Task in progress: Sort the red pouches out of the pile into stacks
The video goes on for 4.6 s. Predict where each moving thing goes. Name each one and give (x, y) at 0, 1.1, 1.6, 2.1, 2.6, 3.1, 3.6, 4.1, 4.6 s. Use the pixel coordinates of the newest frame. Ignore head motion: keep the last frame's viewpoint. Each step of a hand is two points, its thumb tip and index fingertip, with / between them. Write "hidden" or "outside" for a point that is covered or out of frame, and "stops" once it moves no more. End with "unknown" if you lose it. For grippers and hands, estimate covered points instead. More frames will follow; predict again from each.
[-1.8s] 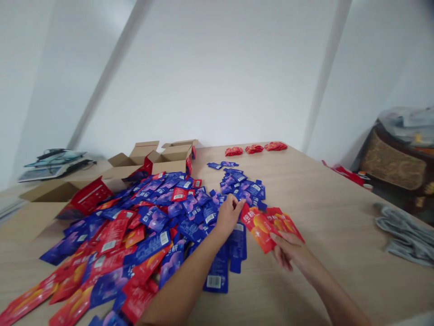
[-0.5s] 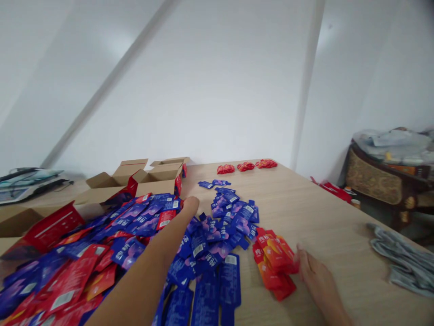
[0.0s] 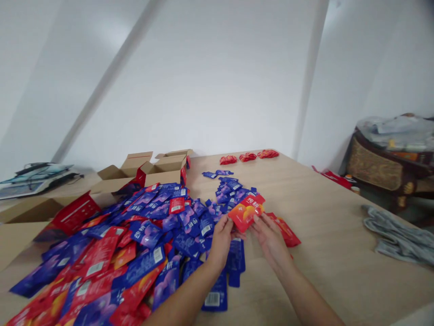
red pouch: (245, 213) (293, 236) (296, 240) (297, 238) (305, 239) (305, 239) hidden hidden hidden
red pouch: (177, 206) (177, 206) (176, 205) (204, 218) (255, 244) (262, 252) (306, 228) (294, 237) (299, 238)
red pouch: hidden hidden hidden hidden hidden (183, 207) (190, 204) (187, 203) (238, 228)
left hand: (233, 216)/(238, 220) (271, 279)/(274, 309) (185, 214)/(184, 204) (183, 203)/(183, 206) (247, 247)/(249, 257) (259, 265)/(260, 264) (190, 206)/(191, 202) (183, 202)/(186, 202) (222, 241)/(230, 241)
right hand: (256, 217)/(255, 212) (292, 215)/(290, 218) (281, 221)/(281, 220) (295, 217)/(290, 212) (253, 225)/(251, 225) (263, 222)/(262, 231) (309, 206)/(310, 221) (291, 215)/(291, 220) (252, 219)/(240, 223)

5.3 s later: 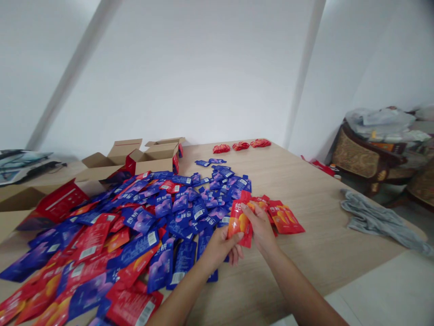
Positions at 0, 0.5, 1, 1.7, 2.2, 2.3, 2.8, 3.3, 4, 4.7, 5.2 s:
red pouch: (240, 221) (245, 228) (265, 223) (284, 214) hidden hidden hidden hidden hidden hidden hidden
left hand: (244, 233)/(242, 240) (244, 244)/(245, 249) (253, 229)/(258, 245) (261, 210)/(258, 207) (264, 216)/(259, 221) (263, 216)/(259, 223) (254, 218)/(251, 221) (267, 206)/(261, 202) (267, 207)/(256, 197) unknown
right hand: (243, 206)/(243, 207) (246, 205)/(244, 210) (266, 198)/(264, 205) (282, 214)/(294, 206) (282, 219)/(294, 196) (284, 218)/(298, 195) (267, 210)/(278, 197) (266, 211)/(274, 196) (268, 212)/(280, 196) (267, 213)/(269, 198) (265, 214)/(270, 197)

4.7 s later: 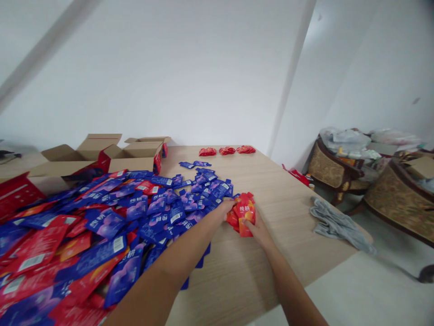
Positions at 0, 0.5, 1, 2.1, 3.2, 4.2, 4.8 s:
bunch of red pouches: (243, 214) (239, 215) (238, 217) (240, 218) (237, 222) (234, 228) (234, 224)
right hand: (244, 219)/(248, 204) (243, 220)/(249, 203) (238, 226)/(258, 201) (234, 227)/(250, 204) (249, 206)/(242, 204) (232, 211)/(234, 212) (237, 213)/(239, 198)

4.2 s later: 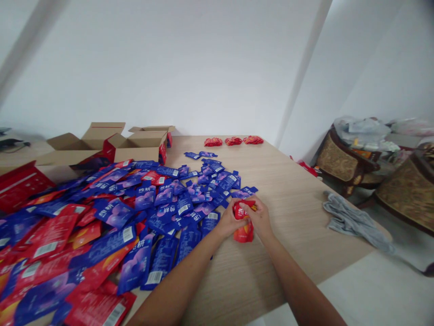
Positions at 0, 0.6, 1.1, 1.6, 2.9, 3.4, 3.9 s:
bunch of red pouches: (243, 221) (243, 217) (248, 208) (248, 208) (248, 213) stops
left hand: (250, 221)/(243, 202) (250, 218)/(242, 201) (252, 217)/(244, 197) (249, 229)/(246, 199) (251, 225)/(238, 196) (258, 233)/(240, 202) (257, 231)/(243, 204)
right hand: (242, 204)/(244, 205) (248, 206)/(250, 191) (244, 221)/(247, 199) (247, 213)/(254, 192) (251, 207)/(253, 198) (264, 203)/(250, 198) (263, 204)/(249, 200)

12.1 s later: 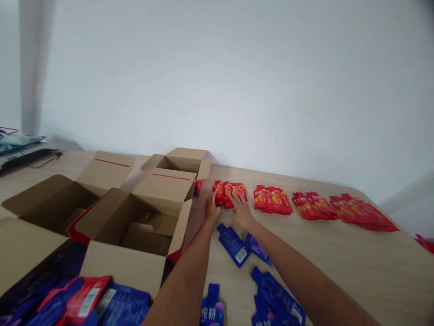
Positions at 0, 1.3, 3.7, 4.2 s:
left hand: (219, 208)/(218, 191) (215, 208)/(214, 190) outside/(207, 308) outside
right hand: (237, 211)/(230, 195) (238, 221)/(228, 211) unknown

